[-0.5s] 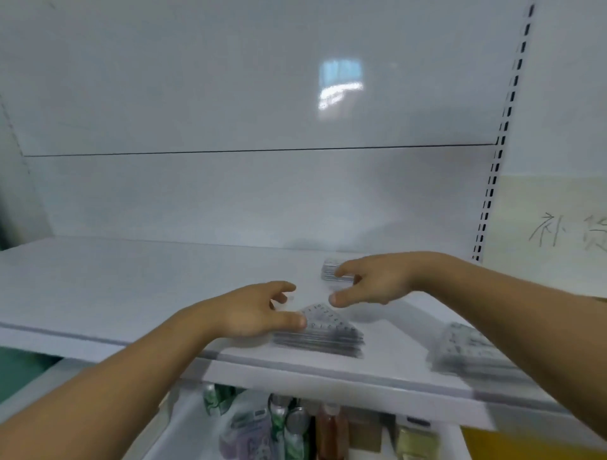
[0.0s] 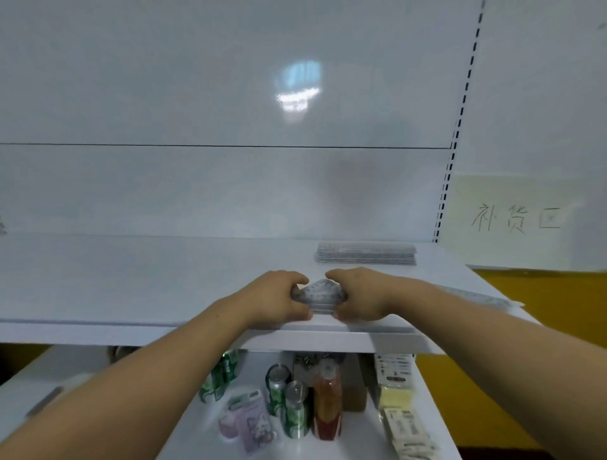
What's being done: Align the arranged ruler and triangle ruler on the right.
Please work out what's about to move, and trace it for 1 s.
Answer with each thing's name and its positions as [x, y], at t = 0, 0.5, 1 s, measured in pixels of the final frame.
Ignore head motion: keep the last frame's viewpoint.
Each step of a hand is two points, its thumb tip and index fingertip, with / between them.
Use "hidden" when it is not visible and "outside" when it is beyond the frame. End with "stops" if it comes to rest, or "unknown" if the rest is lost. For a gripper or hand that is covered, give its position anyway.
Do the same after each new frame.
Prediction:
stack of clear triangle rulers: [321, 296] [334, 298] [334, 298]
left hand: [312, 309]/[309, 278] [352, 290]/[335, 251] [445, 315]/[436, 287]
right hand: [330, 312]/[326, 280] [393, 272]/[388, 245] [474, 317]/[448, 283]

